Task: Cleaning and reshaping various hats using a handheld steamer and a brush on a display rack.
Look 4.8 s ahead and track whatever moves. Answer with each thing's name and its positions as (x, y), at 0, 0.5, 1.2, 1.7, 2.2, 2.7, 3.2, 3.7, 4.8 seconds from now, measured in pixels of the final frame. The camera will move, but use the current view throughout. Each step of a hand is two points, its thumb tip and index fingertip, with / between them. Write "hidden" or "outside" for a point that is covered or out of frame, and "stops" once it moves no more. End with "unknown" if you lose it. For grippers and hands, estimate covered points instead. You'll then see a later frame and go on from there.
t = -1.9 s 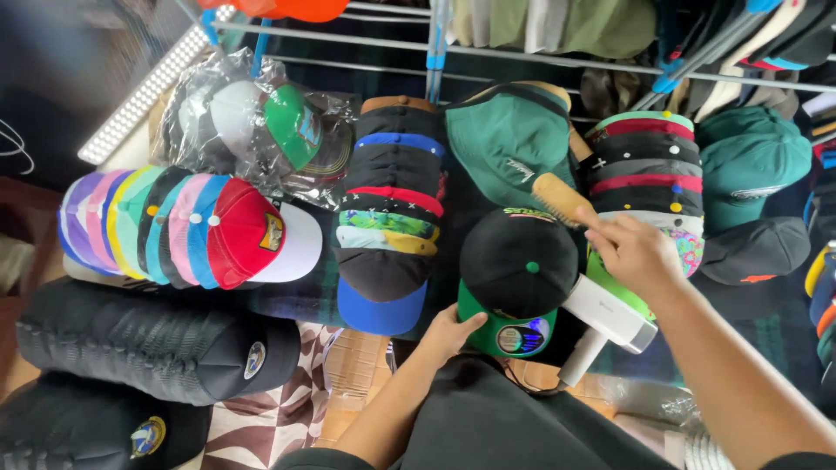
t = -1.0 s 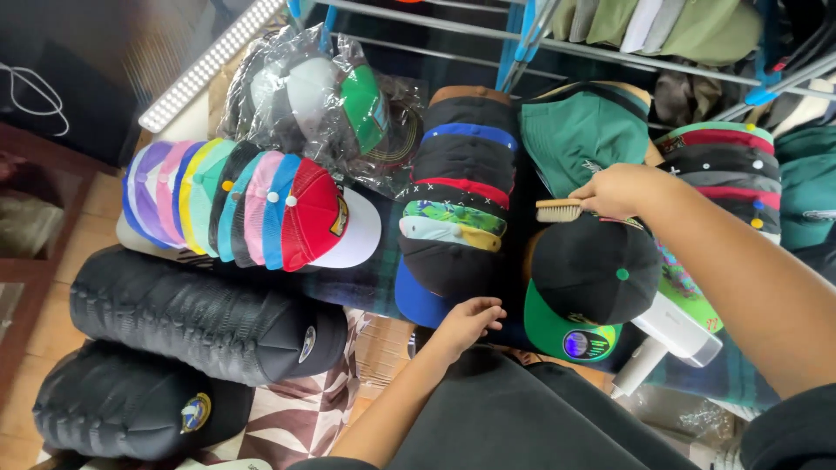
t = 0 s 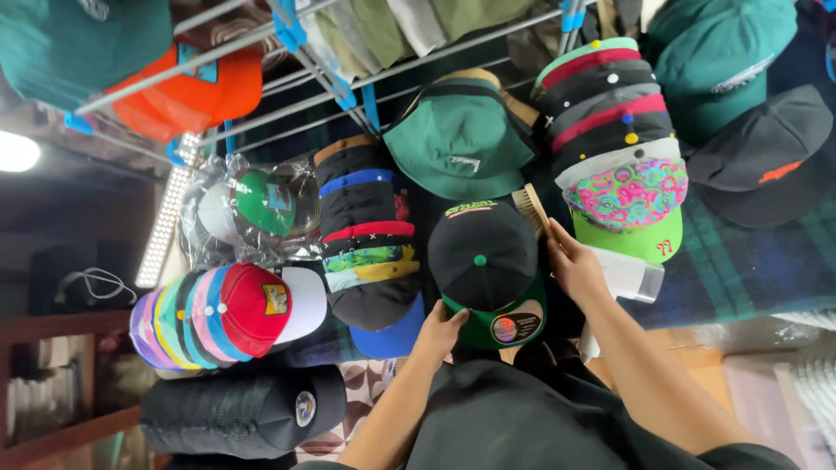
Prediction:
wooden hat brush: (536, 213) (540, 225) (534, 209) (480, 192) (540, 238) (508, 217) (547, 234) (530, 213) (535, 213)
left hand: (469, 309)/(462, 305) (469, 309)/(461, 299) (467, 313)/(458, 303) (469, 315)/(458, 302) (471, 317)/(461, 299) (468, 317)/(459, 301) (467, 318)/(458, 300) (466, 320)/(458, 304) (461, 325)/(462, 306)
right hand: (546, 244)/(549, 222) (561, 260)/(554, 241) (557, 243)/(550, 217) (507, 216)/(499, 194) (560, 278)/(559, 249) (540, 251)/(532, 231) (569, 267)/(562, 250) (550, 240)/(548, 219) (554, 247)/(555, 223)

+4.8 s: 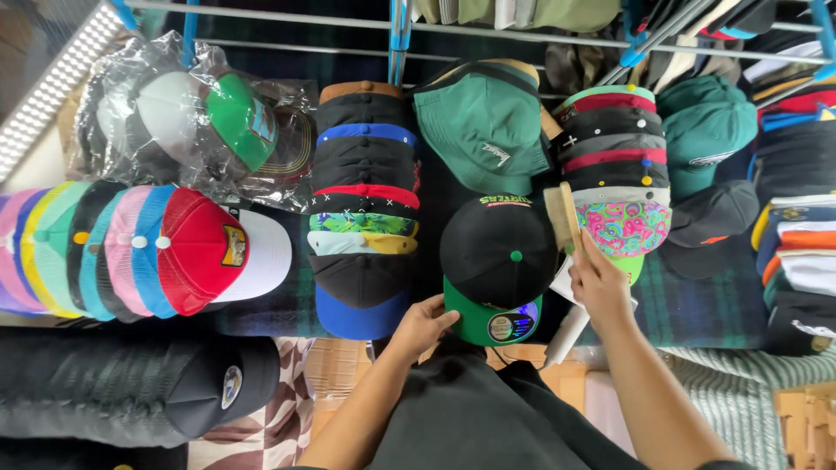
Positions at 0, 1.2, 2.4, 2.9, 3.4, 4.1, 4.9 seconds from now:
wooden hat brush: (566, 218) (516, 194) (453, 206) (459, 283) (494, 323) (530, 317) (570, 265)
left hand: (460, 312)/(458, 294) (457, 316)/(463, 307) (449, 314)/(454, 309) (420, 285)/(461, 297) (417, 286)/(461, 292) (408, 312)/(446, 295) (445, 332)/(460, 306)
right hand: (578, 254)/(582, 232) (529, 236)/(528, 206) (472, 213)/(474, 211) (477, 330)/(455, 313) (526, 356)/(496, 346) (575, 342)/(552, 340) (614, 303)/(596, 290)

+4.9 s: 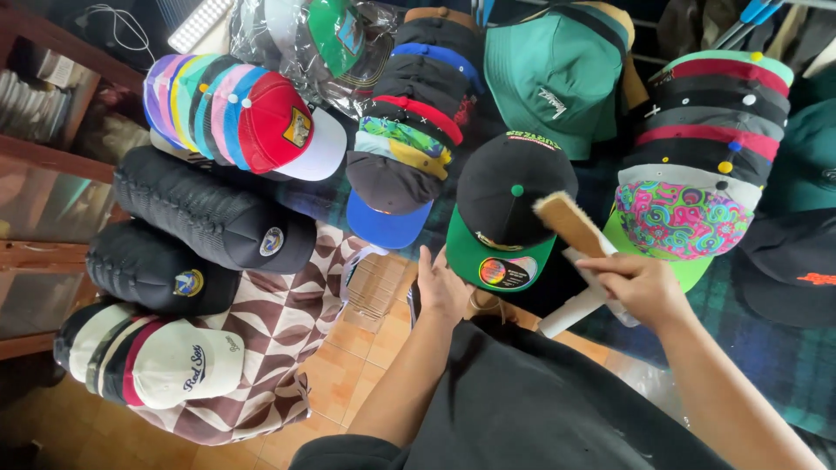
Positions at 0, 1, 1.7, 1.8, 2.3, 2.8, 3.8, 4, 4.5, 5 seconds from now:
wooden hat brush: (572, 226) (467, 215) (598, 204) (575, 251) (565, 252) (558, 260) (567, 320) (532, 243) (556, 156) (588, 219)
left hand: (423, 243)/(454, 234) (427, 238)/(457, 233) (456, 225)/(463, 222) (460, 231)/(467, 223) (462, 241)/(470, 230) (459, 222)/(468, 233) (431, 206)/(464, 244) (431, 203)/(464, 242) (418, 200)/(449, 236) (432, 200)/(447, 222)
right hand: (607, 280)/(590, 259) (503, 264)/(475, 239) (588, 234)/(604, 212) (559, 275)/(573, 255) (529, 271)/(561, 253) (519, 269)/(547, 258) (533, 350)/(539, 333) (517, 264)/(516, 275) (538, 182)/(543, 185) (567, 257)/(585, 235)

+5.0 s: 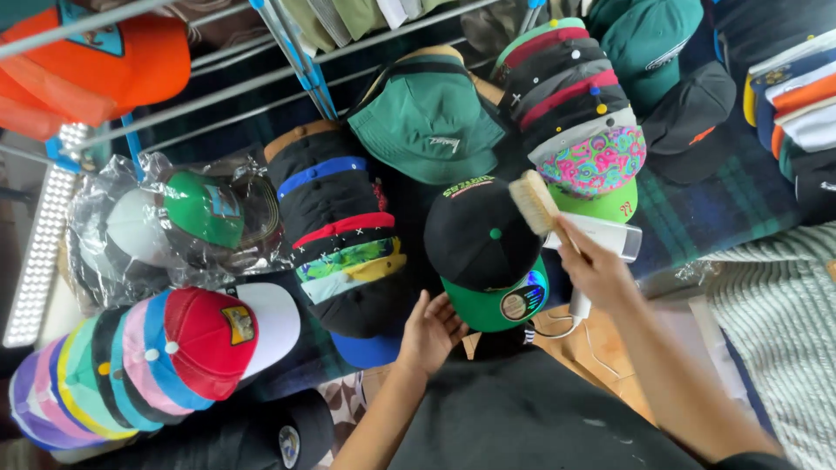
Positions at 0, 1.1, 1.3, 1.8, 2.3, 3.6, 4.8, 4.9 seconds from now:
wooden hat brush: (539, 206) (654, 228) stops
white handheld steamer: (606, 240) (606, 240) (601, 234) (619, 224) (574, 221) (519, 119) (560, 150) (544, 163)
left hand: (423, 290)/(449, 297) (495, 303)/(481, 303) (499, 302)/(471, 301) (492, 304)/(459, 298) (469, 225)/(453, 203) (483, 224)/(449, 197) (421, 244)/(436, 229) (425, 246)/(433, 231)
right hand: (563, 251)/(561, 224) (606, 288)/(595, 291) (572, 274)/(593, 304) (607, 268)/(612, 271) (590, 273)/(601, 252) (551, 140)/(554, 141) (596, 204)/(588, 179) (593, 209)/(577, 182)

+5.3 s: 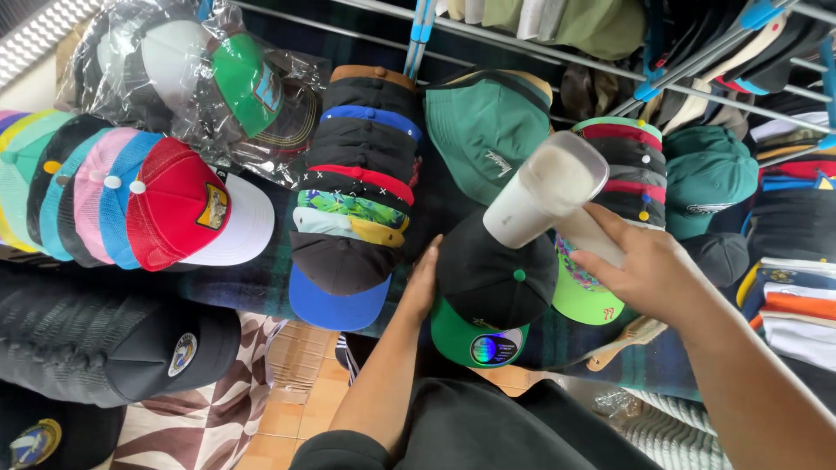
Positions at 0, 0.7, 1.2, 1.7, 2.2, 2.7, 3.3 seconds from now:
white handheld steamer: (546, 193) (420, 180) (390, 188) (394, 208) (422, 220) (537, 158) (532, 259)
left hand: (431, 247)/(440, 236) (423, 270)/(431, 258) (422, 288)/(429, 268) (417, 284)/(428, 270) (414, 285)/(428, 277) (417, 326)/(432, 311) (435, 328)/(428, 319)
right hand: (577, 256)/(580, 205) (466, 207)/(454, 167) (424, 207)/(416, 175) (443, 247)/(428, 204) (470, 267)/(458, 220) (568, 214)/(580, 173) (570, 308)/(591, 296)

